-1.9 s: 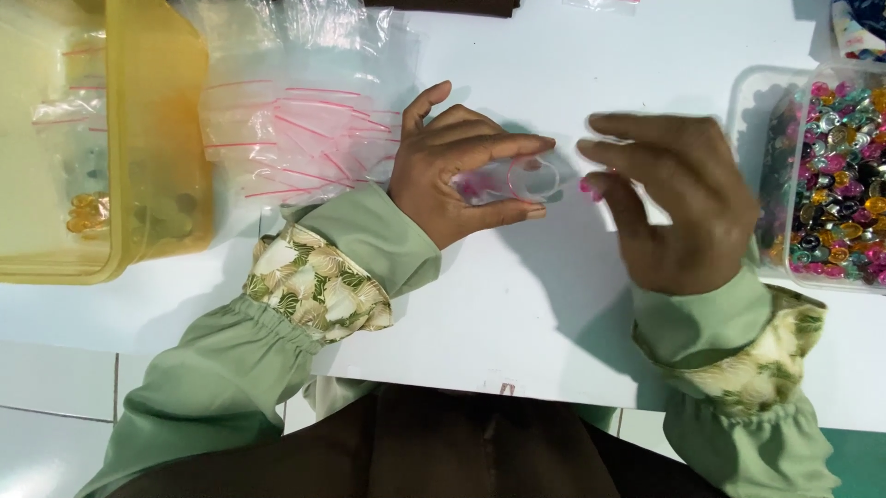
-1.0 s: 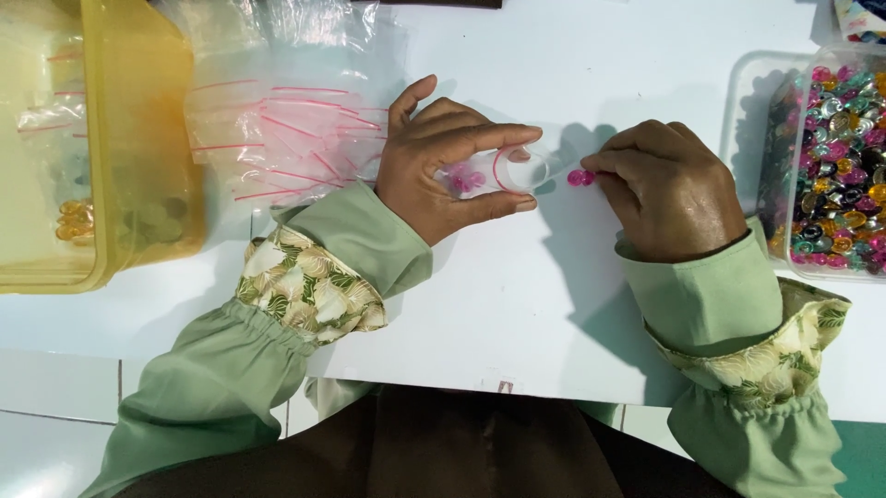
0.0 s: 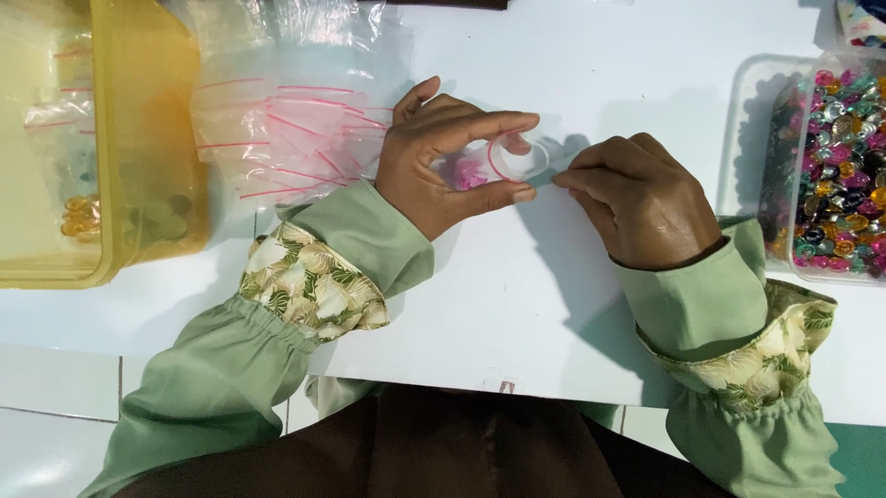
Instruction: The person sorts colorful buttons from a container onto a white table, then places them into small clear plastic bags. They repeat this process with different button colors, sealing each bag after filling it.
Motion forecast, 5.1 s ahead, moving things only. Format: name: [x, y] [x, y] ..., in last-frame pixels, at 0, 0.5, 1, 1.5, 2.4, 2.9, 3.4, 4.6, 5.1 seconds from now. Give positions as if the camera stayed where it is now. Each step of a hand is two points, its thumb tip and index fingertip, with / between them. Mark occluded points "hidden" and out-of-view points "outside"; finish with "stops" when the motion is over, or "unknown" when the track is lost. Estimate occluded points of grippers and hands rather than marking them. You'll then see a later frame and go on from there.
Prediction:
small clear zip bag with pink buttons: [494, 163] [505, 185] [520, 170] [554, 155] [544, 164] [528, 189] [526, 187] [536, 185] [534, 184]
left hand: [531, 192]/[529, 126] [543, 213]/[547, 148] [541, 220]/[535, 94] [535, 201]/[542, 176] [535, 223]/[534, 190] [522, 171]/[529, 153] [521, 170]/[520, 171] [530, 182]/[551, 160] [520, 162]/[541, 161]
right hand: [572, 183]/[558, 173] [546, 196]/[562, 181] [584, 176]/[573, 165] [624, 155]/[656, 124] [591, 171]/[599, 157] [561, 186]/[561, 174] [567, 179]/[552, 188] [586, 162]/[585, 169] [580, 167]/[584, 179]

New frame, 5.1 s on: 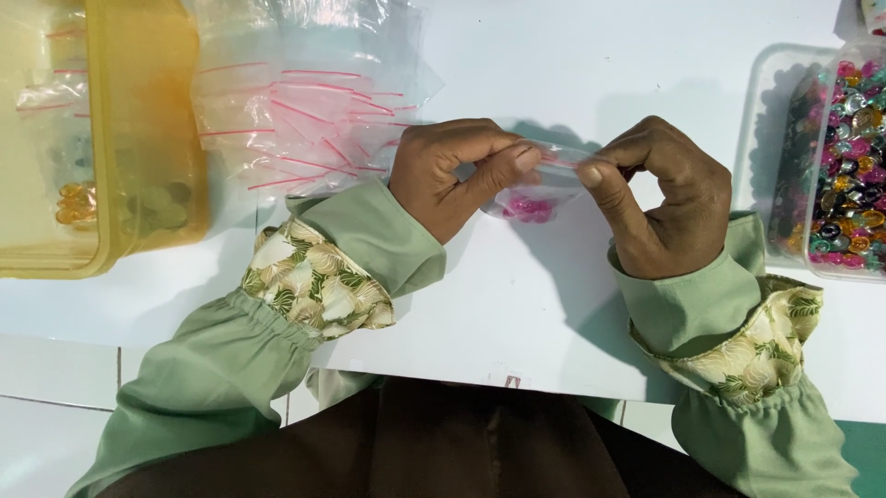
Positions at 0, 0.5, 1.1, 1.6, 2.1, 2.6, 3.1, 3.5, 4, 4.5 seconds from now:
small clear zip bag with pink buttons: [543, 180] [553, 178] [578, 119] [569, 110] [553, 133] [282, 171] [45, 172] [86, 151] stops
left hand: [530, 156]/[550, 156] [542, 177]/[550, 174] [544, 169]/[550, 128] [532, 175]/[536, 105] [521, 180]/[534, 121] [233, 257]/[179, 180] [4, 189]/outside [26, 189]/[62, 165] [455, 102]/[476, 18] [528, 196]/[542, 105]
right hand: [590, 162]/[593, 175] [620, 148]/[608, 150] [550, 170]/[574, 164] [542, 172]/[560, 163] [534, 189]/[535, 178] [283, 211]/[296, 198] outside [203, 253]/[115, 186] [496, 169]/[485, 132] [539, 131]/[535, 116]

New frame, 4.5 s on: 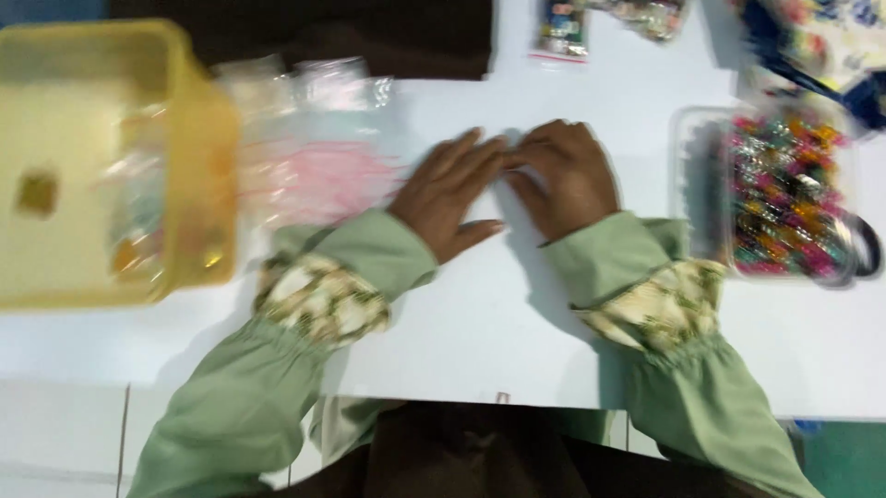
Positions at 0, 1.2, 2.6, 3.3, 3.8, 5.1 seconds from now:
left hand: [505, 227]/[508, 155] [725, 212]/[746, 195] [770, 183]/[802, 169] [866, 158]/[870, 122] [830, 132]/[844, 108] [776, 179]/[775, 176]
right hand: [508, 175]/[503, 164] [772, 226]/[764, 217] [877, 185]/[876, 169] [881, 165]/[883, 149] [859, 162]/[876, 162] [798, 193]/[812, 183]

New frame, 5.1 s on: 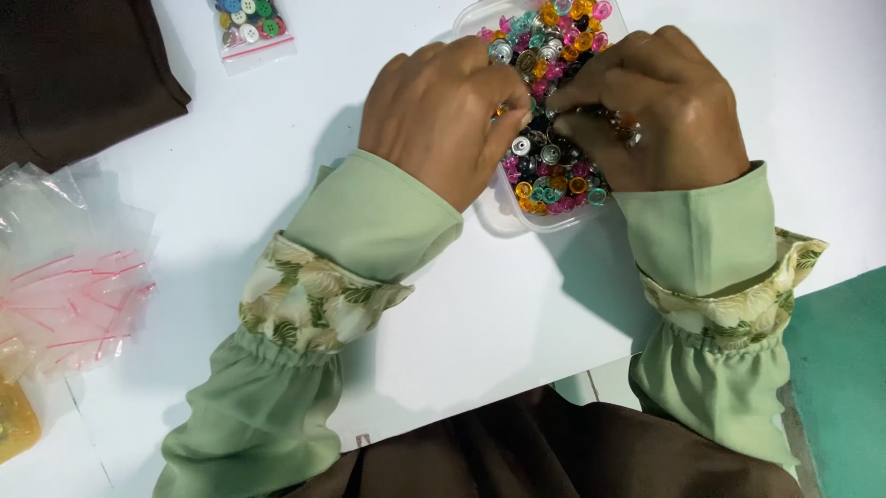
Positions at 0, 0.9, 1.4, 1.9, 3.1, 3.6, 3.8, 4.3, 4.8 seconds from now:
handful of black buttons: hidden hidden hidden hidden hidden hidden hidden [527, 133] [498, 82]
left hand: [518, 110]/[512, 107] [510, 114]/[510, 113] [538, 147]/[535, 141] [510, 137]/[532, 140] [536, 152]/[529, 151] [560, 150]/[547, 109] [565, 117]/[547, 113] [528, 63]/[579, 58] [497, 38]/[514, 30]
right hand: [556, 112]/[554, 100] [576, 85]/[557, 77] [569, 143]/[558, 123] [584, 139]/[564, 113] [563, 152]/[555, 131] [575, 116]/[572, 95] [560, 117]/[566, 89] [555, 85]/[577, 74] [598, 94]/[575, 40]

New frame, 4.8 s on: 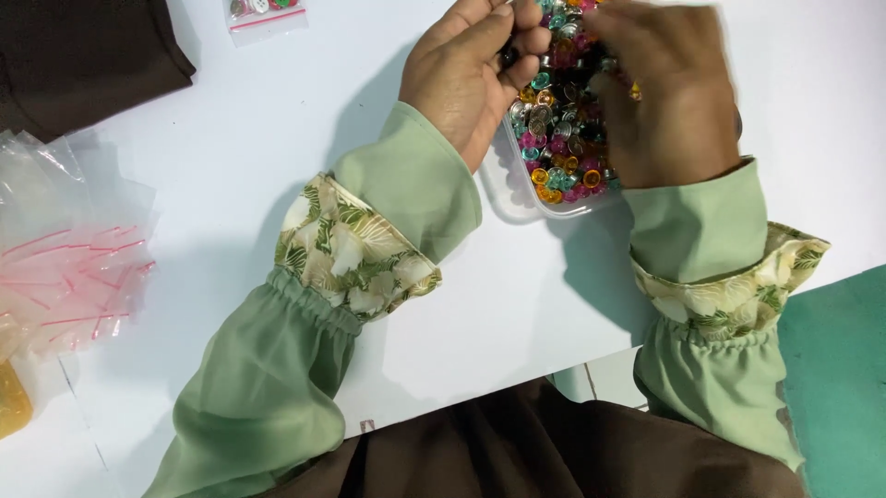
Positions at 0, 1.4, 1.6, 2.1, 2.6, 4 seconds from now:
handful of black buttons: [507, 57] [511, 60] [511, 60] [511, 61] [528, 75] [533, 65]
left hand: [509, 10]/[526, 2] [519, 13]/[541, 0] [519, 13]/[540, 2] [520, 12]/[538, 6] [547, 28]/outside [536, 26]/outside
right hand: [608, 73]/[590, 14] [616, 55]/[578, 40] [614, 25]/[598, 17] [605, 91]/[570, 69] [589, 2]/outside [599, 0]/outside

